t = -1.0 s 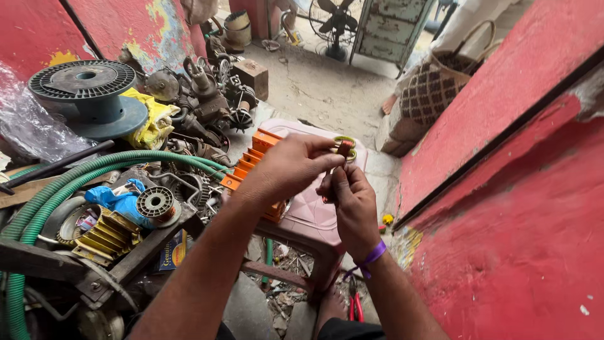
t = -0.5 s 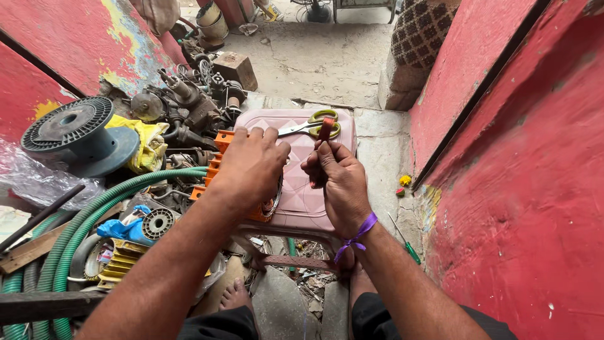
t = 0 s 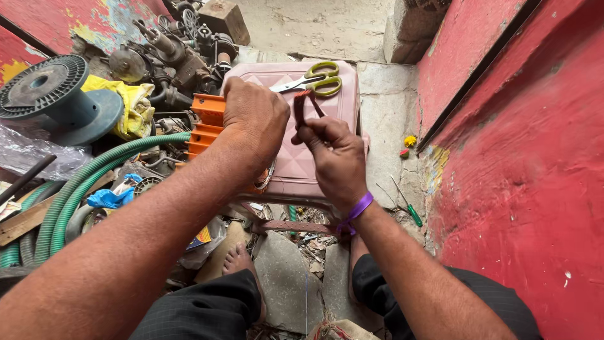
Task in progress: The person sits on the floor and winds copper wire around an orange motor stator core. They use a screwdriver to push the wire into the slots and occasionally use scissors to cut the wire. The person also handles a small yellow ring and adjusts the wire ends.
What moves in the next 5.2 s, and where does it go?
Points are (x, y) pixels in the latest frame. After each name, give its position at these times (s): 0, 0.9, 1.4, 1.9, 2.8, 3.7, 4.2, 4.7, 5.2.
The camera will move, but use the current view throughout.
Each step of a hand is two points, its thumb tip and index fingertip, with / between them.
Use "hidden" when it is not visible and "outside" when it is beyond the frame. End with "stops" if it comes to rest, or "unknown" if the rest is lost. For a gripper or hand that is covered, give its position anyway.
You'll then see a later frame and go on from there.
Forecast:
orange finned motor stator: (222, 140) (254, 133) (247, 143) (239, 161) (227, 155) (223, 156) (222, 157) (217, 156) (216, 157)
copper wire coil: (304, 115) (316, 130) (312, 128) (322, 138) (321, 131) (317, 134) (315, 140) (307, 137) (298, 133)
left hand: (266, 127)/(262, 111) (284, 143)/(266, 121) (247, 156)/(241, 135) (238, 157)/(237, 141) (236, 153)/(237, 139) (234, 156)/(236, 142) (226, 162)/(227, 147) (217, 163)/(218, 149) (209, 165)/(208, 158)
right hand: (304, 131)/(299, 128) (299, 167)/(294, 150) (301, 160)/(295, 151) (311, 162)/(302, 157) (311, 162)/(312, 163) (313, 162)/(308, 166) (314, 164)/(311, 169) (313, 164)/(308, 161) (305, 158)/(292, 155)

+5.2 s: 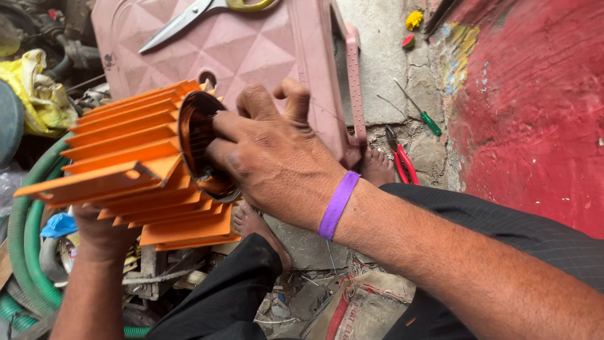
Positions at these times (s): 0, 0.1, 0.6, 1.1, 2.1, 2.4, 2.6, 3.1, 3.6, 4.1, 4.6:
orange finned motor stator: (146, 165) (152, 164) (137, 170) (124, 176) (142, 183) (134, 179) (134, 180) (132, 180) (129, 182) (130, 187) (160, 170)
copper wire coil: (208, 123) (210, 122) (214, 131) (214, 137) (214, 148) (211, 141) (213, 141) (210, 142) (214, 146) (205, 153) hidden
left hand: (134, 187)/(130, 177) (137, 181)/(132, 173) (144, 190)/(132, 179) (114, 187)/(111, 183) (117, 186)/(114, 161) (127, 180)/(120, 158) (137, 178)/(126, 158) (144, 180)/(132, 154) (105, 155)/(120, 142) (114, 144)/(132, 138) (118, 128)/(143, 131)
right hand: (234, 158)/(214, 160) (239, 157)/(221, 157) (240, 157)/(223, 158) (237, 169)/(229, 174) (239, 188)/(224, 182) (252, 196)/(225, 171) (251, 194)/(226, 172) (259, 197)/(221, 169) (267, 208)/(223, 172) (248, 201)/(233, 187) (226, 218)/(213, 184)

